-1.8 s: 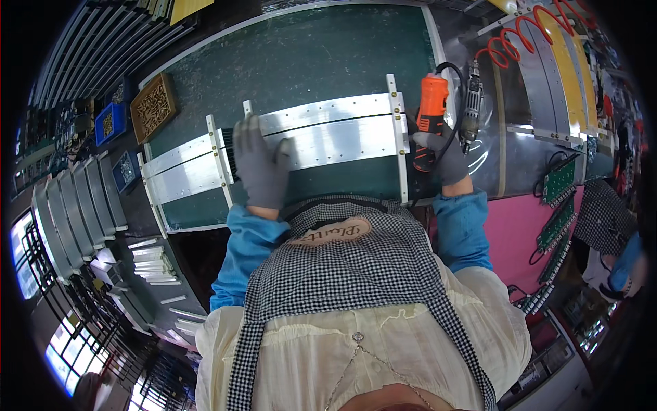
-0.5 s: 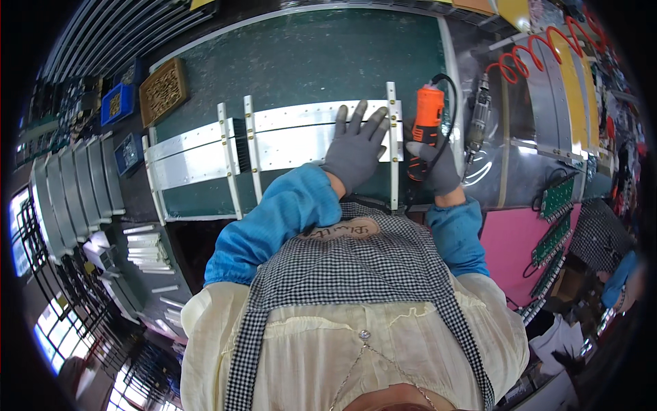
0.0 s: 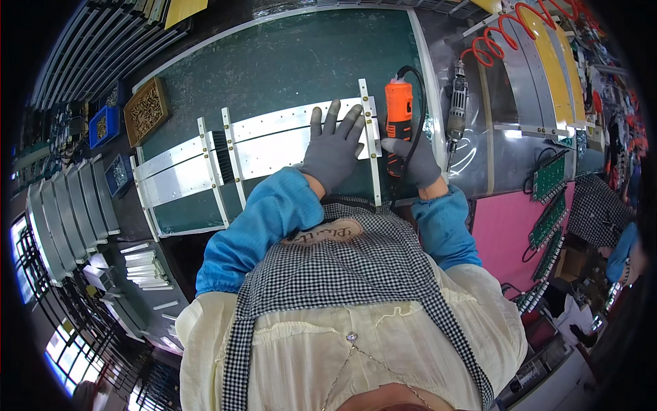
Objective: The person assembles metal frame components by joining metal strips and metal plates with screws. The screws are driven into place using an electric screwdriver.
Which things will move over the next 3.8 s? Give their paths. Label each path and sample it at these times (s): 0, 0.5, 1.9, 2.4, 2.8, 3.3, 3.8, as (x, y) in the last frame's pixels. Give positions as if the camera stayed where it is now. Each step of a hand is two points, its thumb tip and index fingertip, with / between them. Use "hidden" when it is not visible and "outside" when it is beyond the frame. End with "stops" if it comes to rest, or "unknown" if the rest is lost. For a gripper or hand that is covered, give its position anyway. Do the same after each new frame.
orange electric screwdriver: (398, 123) (482, 116) (474, 110) (467, 115) (440, 86) (453, 97) (474, 114)
right hand: (387, 141)/(384, 128) (457, 122)/(458, 89) (430, 101)/(477, 64) (418, 103)/(468, 63) (384, 89)/(407, 48) (400, 95)/(429, 44) (422, 109)/(464, 59)

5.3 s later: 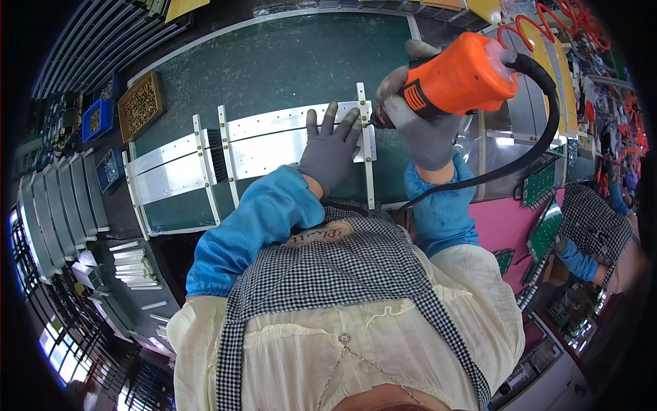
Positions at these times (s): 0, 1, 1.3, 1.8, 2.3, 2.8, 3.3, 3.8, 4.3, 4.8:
orange electric screwdriver: (441, 87) (432, 114) (439, 46) (448, 54) (479, 166) (453, 177) (447, 157) (519, 148) (451, 123) (518, 132)
metal plate frame with side strips: (295, 139) (295, 139) (295, 139) (295, 139) (295, 139) (295, 139) (295, 139) (295, 139) (297, 138) (324, 134)
right hand: (391, 102)/(412, 51) (380, 114)/(386, 63) (380, 61)/(399, 21) (390, 71)/(409, 22) (430, 163)/(467, 110) (394, 175)/(420, 126) (394, 164)/(419, 112) (519, 141)/(531, 109) (416, 125)/(443, 88) (476, 120)/(512, 78)

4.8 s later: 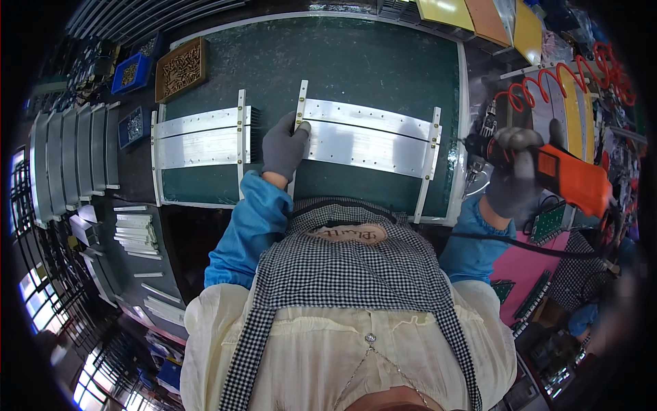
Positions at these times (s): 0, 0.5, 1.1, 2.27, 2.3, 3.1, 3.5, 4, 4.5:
orange electric screwdriver: (546, 166) (369, 44) (344, 46) (322, 106) (321, 108) (316, 142) (304, 143) (350, 182) (473, 222)
left hand: (306, 123)/(299, 114) (307, 105)/(303, 106) (312, 104)/(310, 107) (311, 154)/(298, 136) (311, 154)/(298, 137) (313, 158)/(300, 137) (308, 153)/(299, 135) (312, 151)/(303, 134) (305, 153)/(289, 134)
right hand: (514, 150)/(547, 120) (319, 61)/(344, 3) (301, 64)/(323, 2) (289, 133)/(296, 57) (288, 135)/(296, 60) (284, 156)/(287, 80) (269, 170)/(253, 127) (295, 209)/(278, 123) (465, 203)/(476, 183)

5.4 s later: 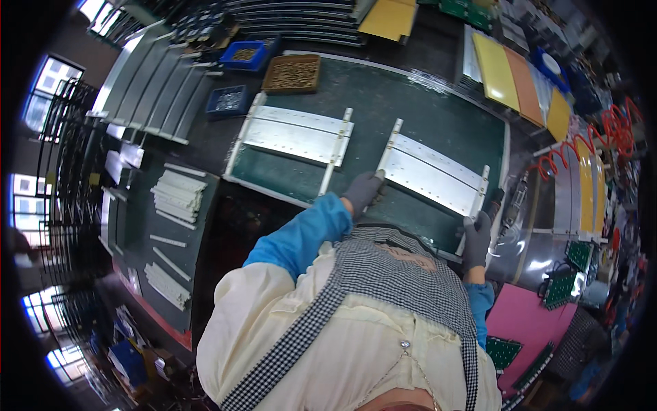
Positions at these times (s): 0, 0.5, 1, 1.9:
metal plate frame with side strips: (434, 174) (350, 131) (285, 119) (289, 121)
left hand: (383, 172)/(386, 183) (280, 143)/(290, 155) (237, 130)/(244, 140) (231, 135)/(243, 143)
right hand: (468, 219)/(478, 212) (410, 191)/(423, 178) (326, 159)/(343, 150) (345, 175)/(350, 165)

